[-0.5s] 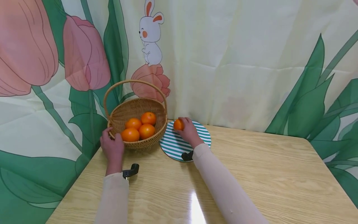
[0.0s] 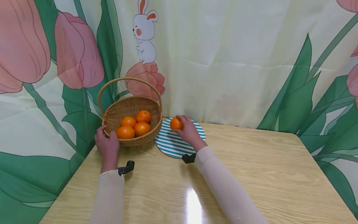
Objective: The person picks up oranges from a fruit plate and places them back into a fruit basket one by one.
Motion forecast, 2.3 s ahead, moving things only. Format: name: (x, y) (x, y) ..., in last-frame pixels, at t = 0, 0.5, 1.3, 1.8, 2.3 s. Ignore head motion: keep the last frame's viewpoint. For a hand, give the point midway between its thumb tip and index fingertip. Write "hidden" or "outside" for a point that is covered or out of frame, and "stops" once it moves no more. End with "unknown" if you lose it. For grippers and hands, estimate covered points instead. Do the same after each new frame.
orange: (176, 124) (174, 121) (163, 113) (154, 111) (150, 113)
right hand: (176, 123) (174, 121) (162, 113) (154, 112) (150, 112)

